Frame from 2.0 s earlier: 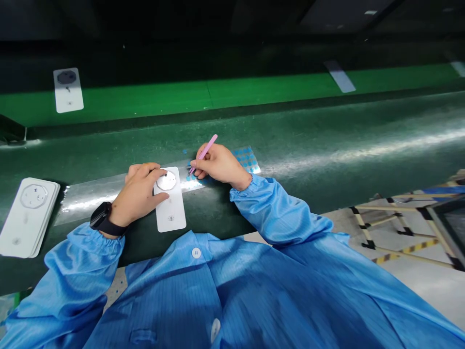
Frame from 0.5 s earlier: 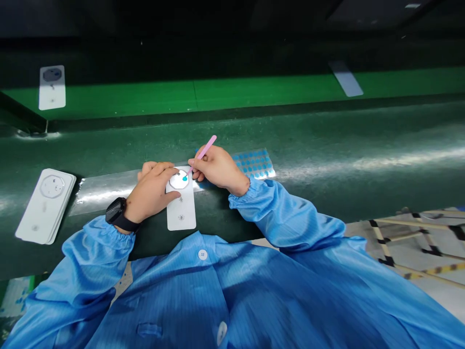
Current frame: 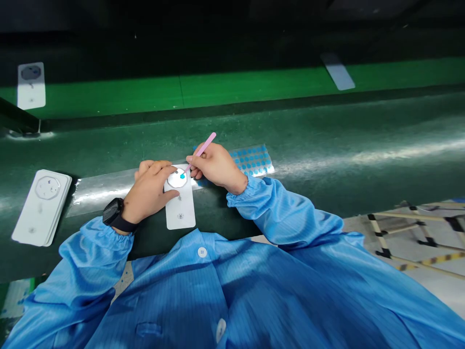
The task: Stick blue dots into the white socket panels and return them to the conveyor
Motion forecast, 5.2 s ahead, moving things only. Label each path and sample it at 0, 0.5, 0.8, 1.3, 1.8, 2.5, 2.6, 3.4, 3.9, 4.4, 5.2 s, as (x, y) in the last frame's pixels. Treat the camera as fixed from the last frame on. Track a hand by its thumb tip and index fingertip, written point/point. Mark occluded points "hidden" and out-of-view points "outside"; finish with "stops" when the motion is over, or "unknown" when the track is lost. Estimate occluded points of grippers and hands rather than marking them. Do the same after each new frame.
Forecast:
pink tweezers: (202, 150) (201, 150) (199, 150) (199, 151) (199, 151) (200, 150) (203, 151) (206, 168) (205, 173) stops
left hand: (175, 191)/(177, 172) (175, 191)/(178, 173) (174, 191)/(177, 173) (175, 191)/(178, 173) (174, 191)/(180, 181) stops
right hand: (185, 159)/(191, 163) (185, 159)/(191, 164) (184, 159)/(190, 164) (183, 160)/(189, 164) (183, 160)/(189, 161) (185, 161)/(191, 160) (186, 160)/(193, 159) (188, 172)/(196, 176) (188, 175)/(196, 180) stops

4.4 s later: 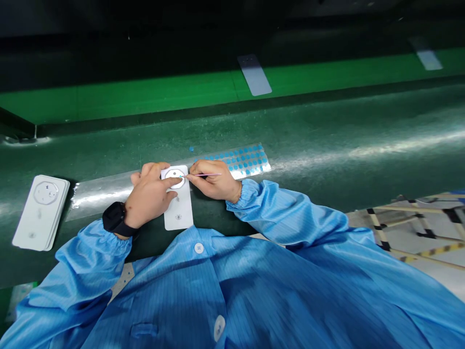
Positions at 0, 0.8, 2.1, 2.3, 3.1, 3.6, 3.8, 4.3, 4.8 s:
pink tweezers: (202, 175) (202, 176) (257, 135) (256, 135) (220, 148) (210, 156) (208, 157) (212, 156) (196, 155)
white socket panel: (177, 198) (176, 198) (89, 87) stops
white socket panel: (255, 75) (255, 75) (255, 75) (228, 69) (173, 183) (173, 204) (173, 203) (177, 204) (179, 204)
blue dot sticker: hidden hidden hidden hidden hidden hidden (196, 183) (194, 184) (181, 182)
left hand: (172, 191)/(180, 183) (171, 191)/(180, 182) (198, 55)/(176, 48) (223, 86)/(208, 69) (159, 186)/(160, 181) (171, 188)/(169, 169) (174, 189)/(173, 171) (176, 197)/(176, 178) (178, 197)/(177, 179)
right hand: (186, 177)/(196, 183) (185, 177)/(195, 183) (237, 131)/(238, 139) (238, 130)/(239, 139) (204, 156)/(208, 159) (196, 167)/(201, 168) (195, 170)/(200, 170) (190, 166)/(202, 168) (182, 165)/(186, 168)

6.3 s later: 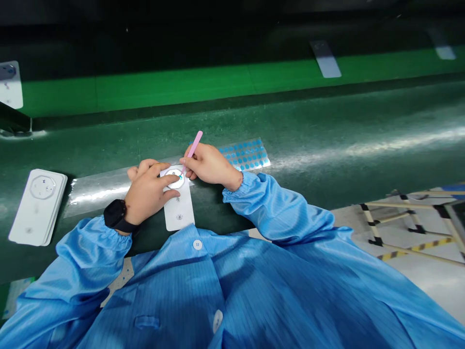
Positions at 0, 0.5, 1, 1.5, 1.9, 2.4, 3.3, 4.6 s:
pink tweezers: (193, 150) (198, 148) (204, 165) (202, 172) (200, 177) (201, 178) (219, 144) (235, 127)
white socket panel: (177, 198) (177, 198) (177, 199) (178, 198) (178, 198) (178, 198) (174, 185) (59, 58)
white socket panel: (37, 207) (37, 207) (37, 207) (37, 207) (37, 207) (37, 207) (37, 207) (21, 199)
blue dot sticker: (181, 177) (179, 177) (180, 177) (180, 177) hidden hidden (172, 165) hidden
left hand: (176, 192)/(177, 181) (174, 190)/(179, 181) (174, 190)/(181, 183) (175, 190)/(180, 183) (174, 190)/(180, 183) (174, 190)/(181, 182) (166, 174)/(168, 154) (37, 195)/outside
right hand: (180, 161)/(183, 162) (180, 157)/(188, 158) (183, 172)/(191, 175) (182, 176)/(190, 180) (182, 179)/(190, 183) (183, 179)/(190, 184) (199, 146)/(206, 148) (214, 127)/(221, 129)

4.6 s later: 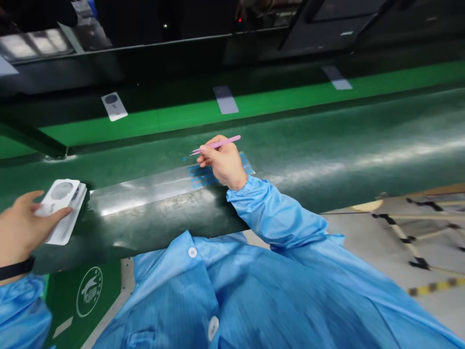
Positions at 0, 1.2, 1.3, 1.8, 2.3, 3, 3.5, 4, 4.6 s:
pink tweezers: (217, 144) (200, 148) (201, 149) (196, 163) (196, 164) (196, 166) (196, 167) (195, 166) (197, 172)
white socket panel: (57, 204) (177, 205) (177, 205) stops
blue dot sticker: hidden hidden (192, 171) (182, 186) (182, 187) (183, 187) (182, 186) (182, 186) hidden
left hand: (68, 200)/(43, 193) (172, 196)/(166, 191) (175, 196)/(171, 186) (178, 195)/(178, 185) (178, 195)/(177, 185) (178, 194)/(177, 184) (178, 194)/(181, 190) stops
right hand: (199, 145)/(208, 147) (188, 159)/(195, 158) (188, 158)/(196, 157) (181, 175)/(187, 176) (182, 175)/(188, 176) (184, 175)/(188, 177) (183, 175)/(188, 177) (183, 175)/(187, 176) (183, 180)/(188, 182)

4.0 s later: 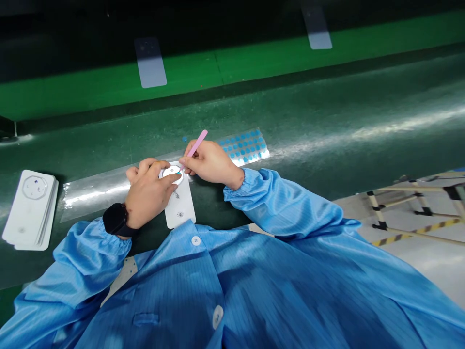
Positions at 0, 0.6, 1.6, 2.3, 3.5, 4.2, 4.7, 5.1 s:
pink tweezers: (195, 148) (198, 157) (199, 174) (210, 150) (210, 134) (204, 130) (209, 129) (195, 141)
white socket panel: (178, 196) (177, 194) (176, 195) (176, 196) outside stops
white socket panel: (150, 62) (150, 62) (150, 62) (150, 62) (56, 63) (170, 194) (178, 191) (171, 191)
blue dot sticker: hidden hidden hidden hidden hidden hidden (192, 159) (178, 170)
left hand: (173, 183)/(179, 179) (174, 183)/(180, 179) (174, 182)/(181, 179) (172, 183)/(178, 178) (55, 74)/(48, 57) (151, 193)/(151, 183) (171, 183)/(168, 168) (172, 186)/(170, 178)
right hand: (180, 160)/(185, 162) (181, 167)/(186, 169) (183, 176)/(187, 180) (187, 156)/(195, 158) (188, 134)/(198, 138) (189, 144)/(196, 144) (191, 139)/(199, 142) (177, 153)/(184, 157)

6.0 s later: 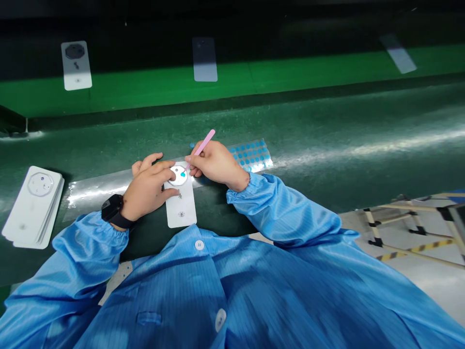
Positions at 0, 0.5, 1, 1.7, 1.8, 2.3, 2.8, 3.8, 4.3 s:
pink tweezers: (201, 148) (200, 149) (202, 149) (204, 165) (204, 165) (204, 167) (204, 167) (218, 139) (216, 140)
white socket panel: (179, 195) (181, 195) (181, 195) (181, 195) (181, 195) (181, 195) (180, 195) (146, 147) hidden
blue dot sticker: (182, 174) (183, 174) hidden hidden hidden hidden hidden (141, 127) hidden
left hand: (176, 190)/(173, 184) (175, 190)/(182, 179) (174, 189)/(181, 178) (175, 190)/(184, 178) (176, 190)/(184, 178) (176, 190)/(184, 178) (177, 190)/(183, 179) (138, 135)/(135, 115) (114, 68)/(93, 59)
right hand: (184, 159)/(191, 162) (185, 159)/(190, 162) (185, 159)/(191, 161) (187, 170)/(193, 174) (186, 170)/(193, 175) (186, 170)/(192, 175) (187, 170)/(193, 175) (201, 138)/(207, 143) (198, 138)/(201, 145)

